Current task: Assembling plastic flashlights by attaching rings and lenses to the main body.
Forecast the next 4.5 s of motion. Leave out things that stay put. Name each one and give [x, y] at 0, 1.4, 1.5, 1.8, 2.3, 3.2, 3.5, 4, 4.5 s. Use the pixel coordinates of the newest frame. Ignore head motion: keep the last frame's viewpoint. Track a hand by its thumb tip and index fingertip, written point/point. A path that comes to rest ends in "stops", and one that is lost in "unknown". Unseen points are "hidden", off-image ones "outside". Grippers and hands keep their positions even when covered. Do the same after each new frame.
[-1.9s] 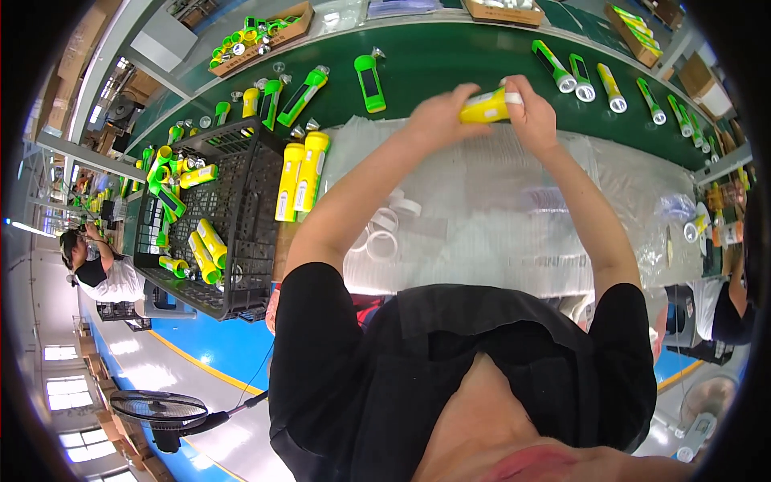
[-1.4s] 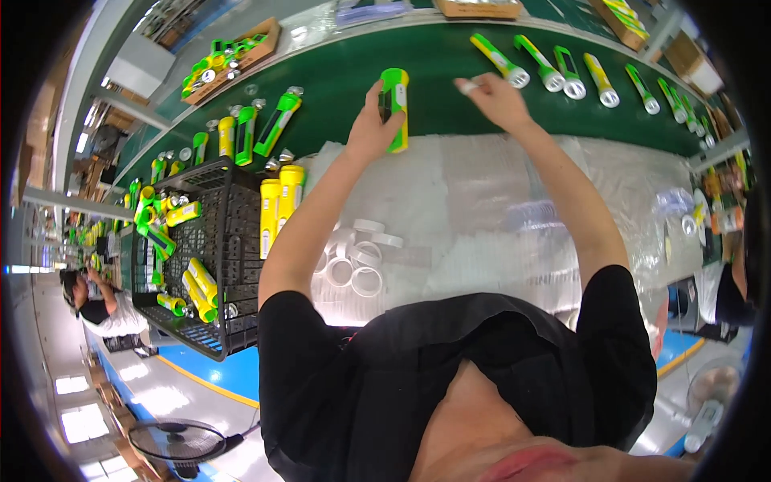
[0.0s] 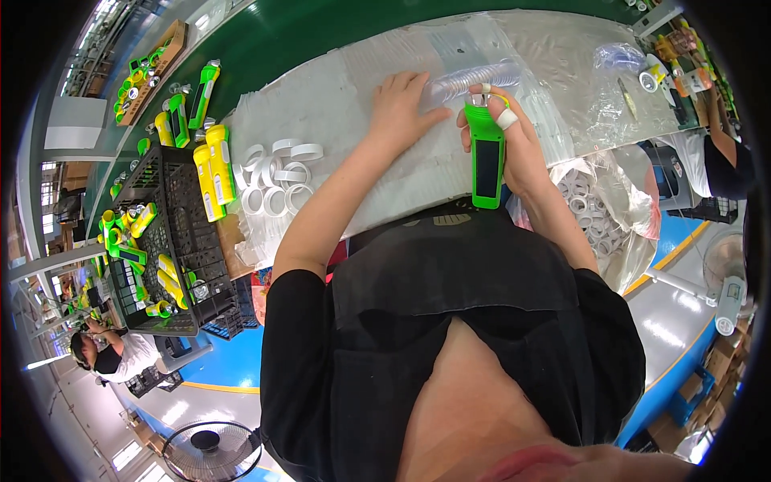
green and yellow flashlight: [485, 153] [373, 108] [374, 106] [381, 109] [389, 111] [401, 114] [407, 116] [412, 113] [380, 52]
white plastic ring: hidden [297, 83] [302, 74] [339, 71] [385, 66] [408, 65] [412, 64] [425, 56] [405, 19]
left hand: [439, 100]/[422, 72] [328, 116]/[316, 100] [333, 107]/[319, 89] [367, 100]/[357, 73] [404, 104]/[388, 67] [428, 87]/[402, 62] [431, 86]/[412, 59] [455, 83]/[436, 59] [408, 86]/[394, 40]
right hand: [494, 94]/[469, 87] [360, 84]/[351, 66] [359, 85]/[349, 66] [360, 87]/[346, 65] [409, 76]/[395, 41] [406, 75]/[423, 39] [418, 75]/[414, 51] [430, 59]/[429, 39] [411, 11]/[400, 4]

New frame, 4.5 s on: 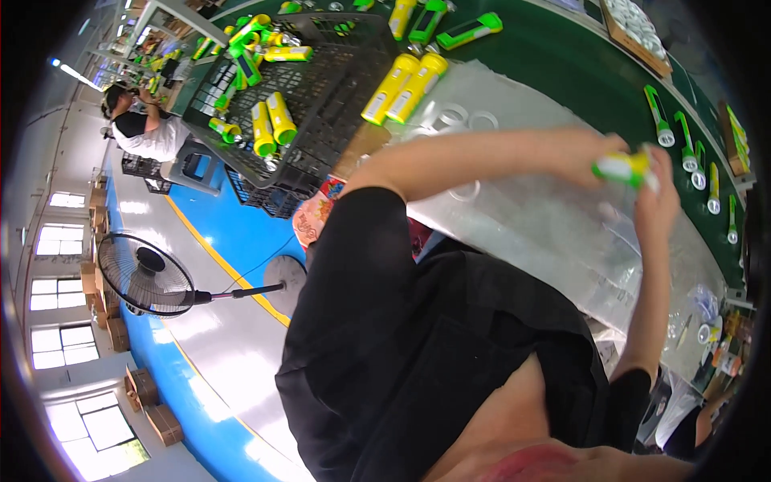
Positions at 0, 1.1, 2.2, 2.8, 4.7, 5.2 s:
green and yellow flashlight: [622, 170] [656, 120] stops
green and yellow flashlight: [417, 88] [582, 186] [597, 283] [569, 256] [586, 203] [588, 213]
white plastic ring: [651, 171] [657, 132] stops
left hand: [605, 202]/[627, 167] [576, 163]/[581, 126] [600, 225]/[615, 197] [586, 220]/[607, 214] [598, 213]/[616, 189] [608, 221]/[618, 197]
right hand: [655, 169]/[651, 153] [610, 157]/[600, 148] [638, 261]/[627, 239] [594, 226]/[581, 208] [614, 203]/[620, 178] [620, 212]/[628, 196]

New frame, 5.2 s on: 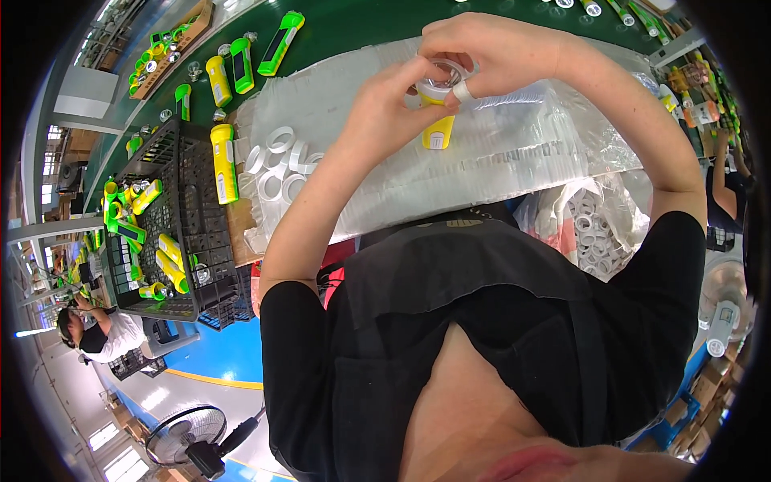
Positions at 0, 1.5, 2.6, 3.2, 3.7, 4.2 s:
green and yellow flashlight: [438, 114] [392, 42] hidden hidden hidden hidden
green and yellow flashlight: [279, 43] [279, 43] [457, 154] [492, 161] [494, 151] [416, 155]
white plastic ring: [441, 80] [389, 23] outside stops
left hand: [454, 105]/[442, 78] [423, 50]/[401, 1] [423, 48]/[457, 69] [471, 89]/[462, 57] [456, 103]/[455, 71] [396, 117]/[416, 98]
right hand: [457, 87]/[449, 68] [391, 44]/[374, 20] [452, 123]/[422, 112] [495, 104]/[472, 96] [490, 104]/[464, 100] [403, 104]/[387, 106]

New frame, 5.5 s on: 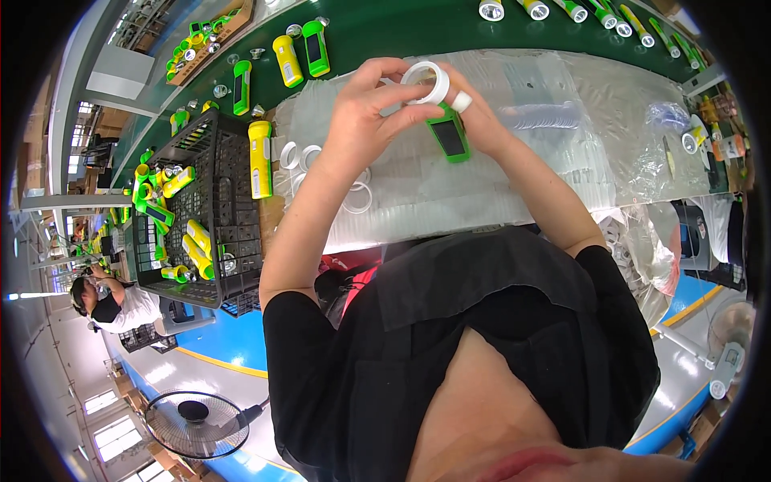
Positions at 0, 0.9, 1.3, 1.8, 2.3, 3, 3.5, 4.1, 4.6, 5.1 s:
green and yellow flashlight: [446, 125] [461, 136] [467, 141] [464, 141] [464, 140] [458, 118] outside outside stops
green and yellow flashlight: [316, 48] [316, 48] [316, 48] [316, 48] [316, 48] [316, 48] [337, 28] [501, 125] [523, 203] [542, 189]
white plastic ring: [424, 84] [468, 83] [480, 88] [474, 88] [474, 84] [504, 92] [506, 33] outside stops
left hand: [433, 113]/[430, 86] [482, 113]/[465, 83] [492, 113]/[477, 82] [487, 114]/[476, 84] [487, 113]/[478, 83] [481, 155]/[485, 99] [363, 52]/[344, 26] [456, 73]/[452, 67] [497, 135]/[502, 109] [537, 169]/[551, 124]
right hand: [433, 88]/[420, 55] [471, 109]/[492, 79] [492, 118]/[476, 76] [474, 107]/[489, 70] [477, 101]/[484, 60] [488, 82]/[474, 60] outside [495, 97]/[468, 89] [494, 161]/[471, 133] [532, 137]/[515, 122]

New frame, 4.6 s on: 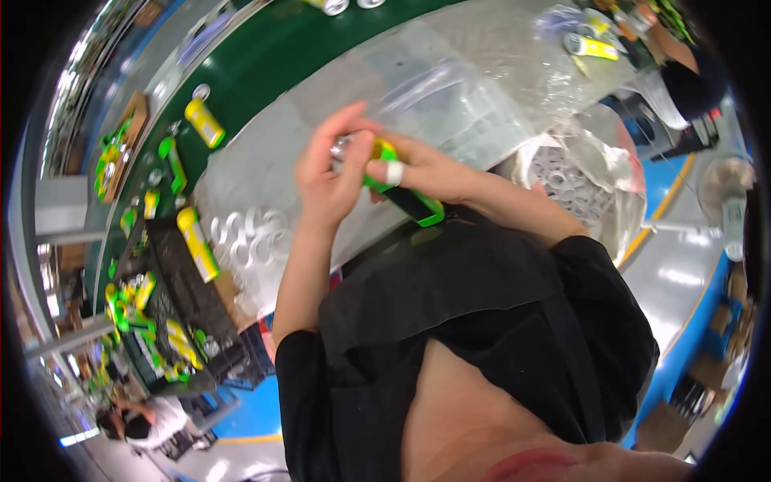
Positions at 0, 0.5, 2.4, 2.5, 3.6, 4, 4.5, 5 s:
green and yellow flashlight: [401, 187] [416, 166] [297, 149] [300, 147] [310, 147] [308, 151] [316, 161] [411, 35]
white plastic ring: hidden hidden [262, 120] [268, 119] [318, 92] [313, 97] [279, 129] [379, 18]
left hand: [364, 133]/[360, 107] [419, 144]/[415, 94] [274, 140]/[259, 130] [279, 139]/[265, 126] [343, 117]/[319, 97] [334, 114]/[312, 96] [289, 127]/[279, 106] outside
right hand: [366, 160]/[345, 143] [404, 116]/[388, 110] [285, 131]/[273, 116] [286, 129]/[273, 114] [323, 110]/[337, 73] [312, 110]/[324, 77] [327, 200]/[328, 191] [398, 84]/[396, 83]

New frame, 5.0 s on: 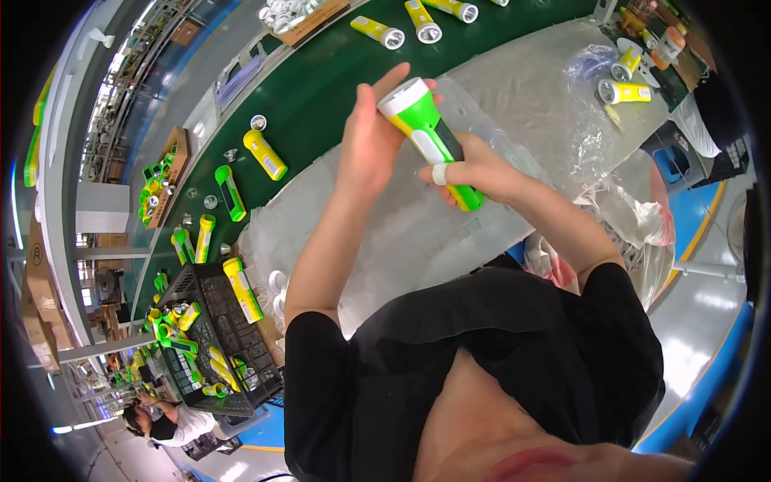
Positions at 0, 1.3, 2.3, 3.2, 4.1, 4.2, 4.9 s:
green and yellow flashlight: [432, 142] [615, 87] [377, 208] [375, 217] [366, 216] [366, 215] [362, 221]
white plastic ring: [405, 98] [617, 59] [116, 203] hidden hidden hidden hidden
white plastic ring: hidden hidden hidden [278, 282] [273, 267] stops
left hand: [361, 85]/[407, 65] [513, 125]/[497, 57] [137, 202]/[92, 201] [294, 274]/[272, 257] [285, 277]/[275, 254] [284, 276]/[274, 252] [303, 212]/[320, 177]
right hand: [426, 174]/[426, 163] [618, 98]/[617, 64] [360, 220]/[357, 195] [363, 220]/[353, 161] [351, 217]/[342, 174] [351, 217]/[342, 175] [348, 230]/[334, 187]

